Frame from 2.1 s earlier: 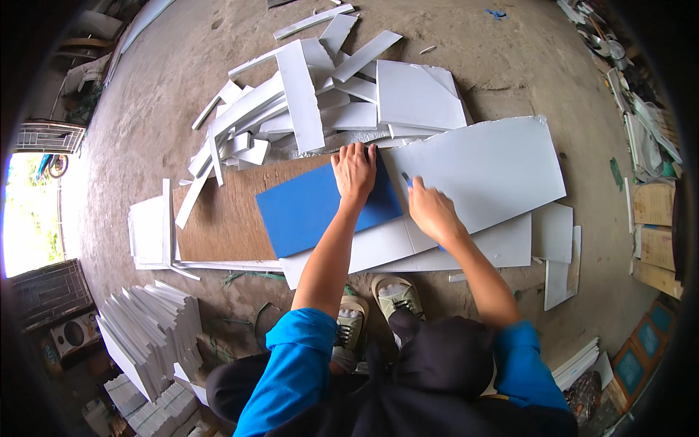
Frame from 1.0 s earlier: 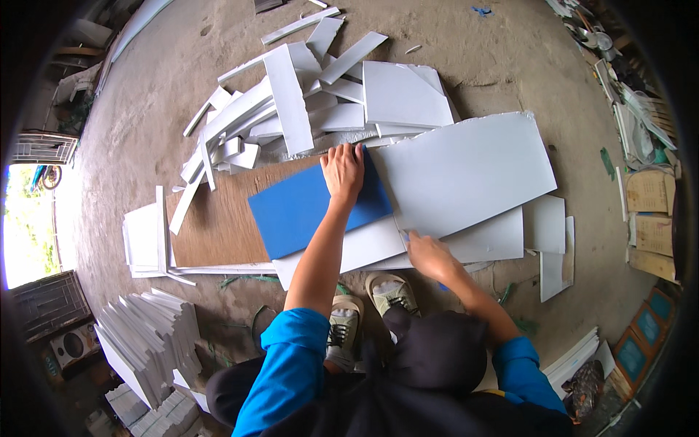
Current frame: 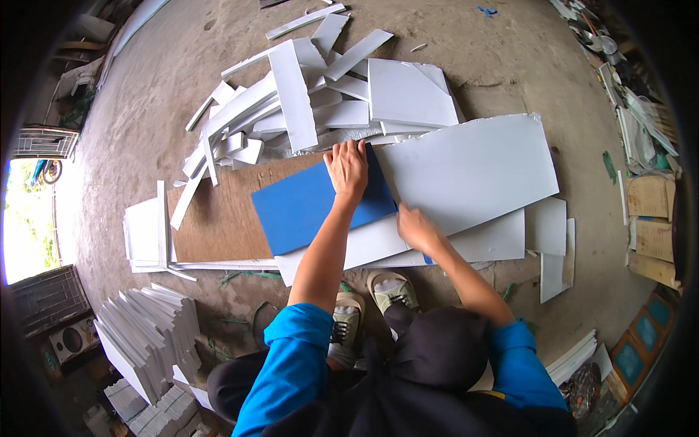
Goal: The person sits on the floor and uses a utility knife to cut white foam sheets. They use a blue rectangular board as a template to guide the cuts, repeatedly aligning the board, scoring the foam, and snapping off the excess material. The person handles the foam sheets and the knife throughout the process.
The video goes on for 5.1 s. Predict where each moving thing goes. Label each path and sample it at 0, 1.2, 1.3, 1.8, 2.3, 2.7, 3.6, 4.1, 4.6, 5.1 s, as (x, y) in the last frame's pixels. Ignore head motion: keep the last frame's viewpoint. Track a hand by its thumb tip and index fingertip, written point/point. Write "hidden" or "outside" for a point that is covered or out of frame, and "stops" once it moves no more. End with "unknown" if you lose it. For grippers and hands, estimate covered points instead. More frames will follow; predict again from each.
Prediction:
blue rectangular template board: (318, 203) (244, 181) stops
blue utility knife: (411, 226) (429, 179) (434, 181) (475, 200) (484, 204) (466, 207) (438, 192) (429, 189) (419, 206) (414, 205)
white foam sheet: (426, 190) (406, 198) (407, 199) (412, 206) (407, 179) (400, 192) (402, 195) (400, 195) (404, 196) (398, 193)
left hand: (362, 143)/(355, 151) (354, 168)/(348, 145) (375, 173)/(362, 150) (395, 180)/(373, 140) (423, 176)/(416, 149) (418, 185)/(413, 163) (414, 184)/(406, 164) (418, 184)/(409, 160) (429, 181)/(415, 168) (425, 174)/(411, 164)
right hand: (402, 217)/(405, 216) (419, 175)/(421, 167) (427, 184)/(429, 169) (473, 213)/(486, 174) (478, 225)/(484, 218) (467, 226)/(470, 223) (439, 211)/(449, 215) (434, 209)/(438, 207) (416, 213)/(426, 212) (413, 216)/(422, 214)

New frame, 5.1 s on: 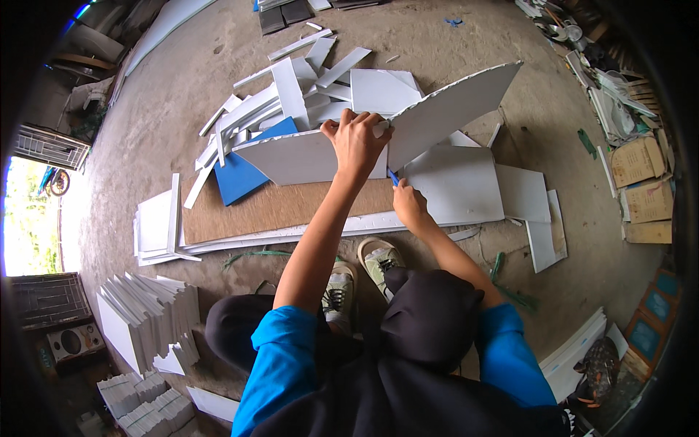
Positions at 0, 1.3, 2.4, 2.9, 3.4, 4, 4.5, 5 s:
blue rectangular template board: (242, 174) (242, 174) (234, 140) (242, 154) (302, 194) (313, 194) (315, 199) (315, 199)
blue utility knife: (394, 179) (381, 117) (375, 152) (377, 136) (361, 169) hidden hidden (369, 173)
white foam sheet: (374, 155) (307, 174) (319, 185) (314, 187) stops
left hand: (390, 133)/(378, 127) (334, 108)/(325, 94) (190, 164)/(189, 172) (196, 193)/(196, 191) (260, 227)/(255, 222) (266, 220)/(258, 209) (270, 225)/(261, 213) (270, 222)/(262, 213)
right hand: (394, 188)/(403, 188) (363, 135)/(375, 123) (367, 157)/(374, 153) (374, 152)/(377, 148) (382, 175)/(379, 155) (369, 177)/(371, 157) (372, 184)/(374, 163) (371, 180)/(373, 163)

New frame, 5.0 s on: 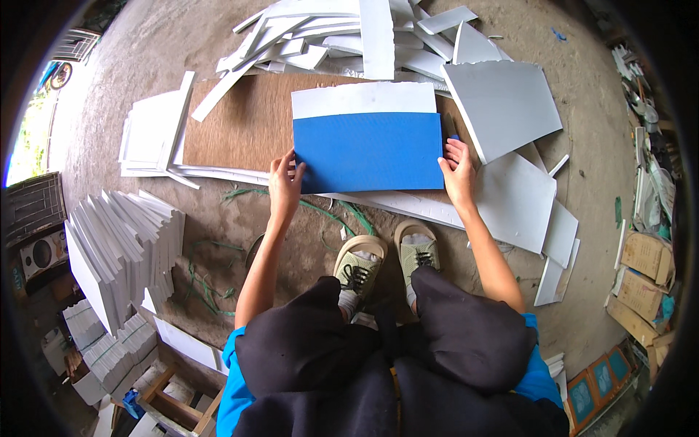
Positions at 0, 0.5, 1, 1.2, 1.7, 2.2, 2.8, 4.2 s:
blue rectangular template board: (368, 152) (372, 145) (367, 147) (370, 148) (354, 75) (335, 116) (344, 147) (346, 146)
white foam sheet: (366, 131) (374, 121) (368, 127) (371, 128) (362, 38) (370, 81) (371, 135) (372, 140)
left hand: (305, 162)/(296, 147) (305, 151)/(293, 135) (295, 155)/(284, 134) (297, 154)/(287, 136) (256, 89)/(236, 82) (291, 110)/(262, 105) (309, 134)/(283, 123) (325, 152)/(294, 137)
right hand: (442, 158)/(452, 140) (443, 136)/(450, 129) (436, 150)/(451, 132) (438, 153)/(450, 135) (459, 101)/(467, 89) (424, 156)/(424, 154) (394, 148)/(399, 125) (393, 155)/(393, 134)

